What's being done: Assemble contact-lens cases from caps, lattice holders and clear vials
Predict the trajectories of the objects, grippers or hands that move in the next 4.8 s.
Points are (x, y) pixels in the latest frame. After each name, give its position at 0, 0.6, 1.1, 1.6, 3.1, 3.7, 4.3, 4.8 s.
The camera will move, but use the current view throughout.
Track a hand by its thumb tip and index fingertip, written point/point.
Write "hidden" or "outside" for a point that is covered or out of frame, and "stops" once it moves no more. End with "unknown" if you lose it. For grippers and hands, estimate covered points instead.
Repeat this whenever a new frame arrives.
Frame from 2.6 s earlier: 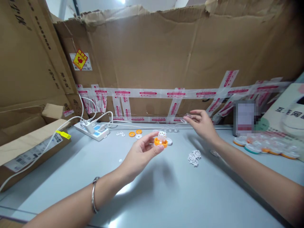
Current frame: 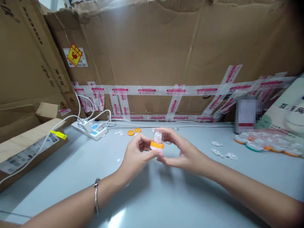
orange and white cap with lattice holder: (157, 146) (166, 152) (164, 155) (165, 156) (234, 138) (239, 139) stops
clear plastic vial: (158, 137) (166, 143) (164, 146) (164, 148) (235, 133) hidden hidden (241, 135)
left hand: (164, 153)/(152, 145) (168, 160)/(161, 143) (171, 164)/(165, 147) (170, 164)/(165, 152) (126, 123)/(126, 121) (115, 133)/(116, 134) (162, 159)/(163, 162) (114, 135)/(114, 138)
right hand: (161, 157)/(154, 131) (168, 156)/(162, 138) (161, 157)/(158, 141) (161, 160)/(157, 144) (228, 129)/(236, 130) (214, 115)/(216, 118) (194, 124)/(195, 127) (185, 132)/(185, 135)

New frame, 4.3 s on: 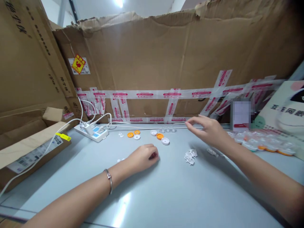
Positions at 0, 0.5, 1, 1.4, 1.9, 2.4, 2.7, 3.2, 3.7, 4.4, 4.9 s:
small white geared spindle: (116, 134) (116, 134) (116, 134) (116, 134) (116, 134) (159, 156) (157, 156) (157, 155) hidden hidden hidden
orange round cap: (130, 135) (130, 135) (131, 134) (159, 153) (159, 158) (159, 157) (157, 157) (157, 156) (157, 156) (158, 153) (156, 153)
left hand: (158, 158)/(159, 161) (114, 137)/(114, 140) (130, 135)/(131, 137) (154, 152)/(158, 157) (146, 146)/(149, 145) (104, 156)/(107, 157) (107, 158)/(106, 158) (131, 145)/(131, 148) (155, 153)/(155, 156) (153, 155)/(158, 155) (152, 155)/(158, 155)
right hand: (187, 125)/(188, 128) (179, 132)/(180, 135) (177, 134)/(176, 138) (175, 137)/(175, 141) (165, 154)/(163, 152) (161, 161)/(156, 152) (159, 161)/(154, 151) (158, 160)/(155, 156) (156, 159)/(154, 157) (158, 157)/(155, 155) (158, 156)/(155, 157)

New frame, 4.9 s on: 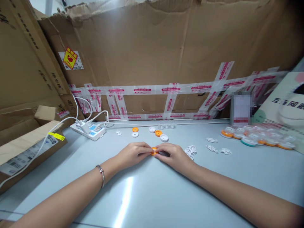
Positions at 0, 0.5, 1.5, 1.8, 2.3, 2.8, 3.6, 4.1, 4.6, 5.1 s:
left hand: (150, 153)/(156, 152) (151, 150)/(155, 151) (152, 152)/(154, 153) (151, 153)/(154, 154) (152, 152)/(157, 154) (153, 151)/(154, 152) (149, 154)/(154, 154) (148, 154)/(151, 156) (122, 147)/(124, 149) (116, 161)/(118, 159)

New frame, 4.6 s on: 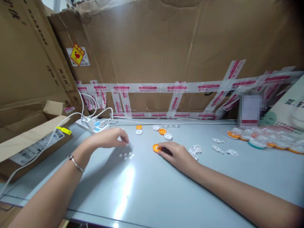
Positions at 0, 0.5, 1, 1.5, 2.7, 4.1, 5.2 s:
tiny white gear: (121, 155) (121, 155) (139, 141) hidden (155, 148) (155, 148) hidden
tiny white gear: (125, 155) (125, 155) (125, 155) hidden hidden (159, 143) (158, 149)
left hand: (126, 144)/(128, 145) (120, 156)/(122, 155) (135, 143)/(138, 146) (153, 148)/(154, 151) (130, 155)/(133, 152) (155, 146)/(156, 147) (151, 150)/(157, 151)
right hand: (159, 151)/(157, 151) (159, 152)/(157, 146) (159, 152)/(157, 151) (158, 152)/(154, 148) (159, 153)/(155, 146) (162, 143)/(161, 146) (162, 150)/(158, 152)

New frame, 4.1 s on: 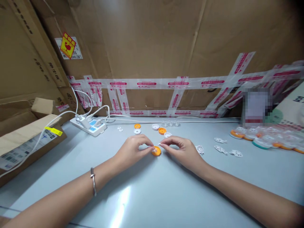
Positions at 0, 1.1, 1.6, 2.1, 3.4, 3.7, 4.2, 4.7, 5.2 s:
tiny white gear: hidden (157, 150) (156, 149) (158, 146) hidden hidden (159, 145) stops
tiny white gear: (154, 151) hidden (153, 151) (154, 148) hidden hidden hidden (154, 148) (161, 146)
tiny white gear: (159, 145) (157, 151) hidden hidden hidden hidden hidden hidden hidden
left hand: (154, 149)/(155, 150) (150, 153)/(156, 154) (154, 154)/(153, 149) (156, 152)/(156, 146) (155, 154)/(159, 155) (155, 154)/(160, 156) (154, 151)/(159, 149) (153, 151)/(155, 145) (154, 152)/(157, 150)
right hand: (162, 145)/(160, 148) (162, 153)/(157, 154) (159, 155)/(157, 154) (158, 151)/(157, 141) (157, 149)/(158, 147) (157, 148)/(158, 147) (161, 144)/(156, 141) (161, 148)/(155, 139) (158, 151)/(155, 140)

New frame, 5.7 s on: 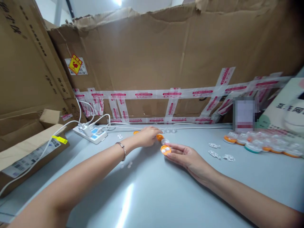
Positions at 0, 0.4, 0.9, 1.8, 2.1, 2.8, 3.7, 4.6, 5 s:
orange round cap: (166, 149) (172, 153) (160, 151) (158, 151) (158, 151) (159, 152) (159, 159) (152, 162) (152, 162)
tiny white gear: (168, 149) (174, 151) (162, 149) hidden hidden hidden hidden hidden hidden
tiny white gear: (163, 151) (169, 154) (158, 152) hidden hidden hidden hidden hidden hidden
white round cap: (165, 142) (169, 143) (149, 145) (154, 149) (153, 150) (154, 153) (154, 159) (151, 158) (151, 158)
left hand: (155, 139)/(163, 135) (166, 144)/(171, 144) (147, 149)/(152, 135) (152, 156)/(157, 144) (153, 157)/(156, 146) (156, 158)/(157, 149) (156, 166)/(161, 155) (154, 165)/(157, 156) (152, 167)/(156, 155)
right hand: (167, 153)/(165, 144) (173, 156)/(169, 147) (160, 153)/(156, 145) (156, 157)/(151, 149) (156, 158)/(149, 146) (157, 159)/(152, 147) (155, 165)/(162, 159) (216, 138)/(216, 141) (214, 141)/(215, 145)

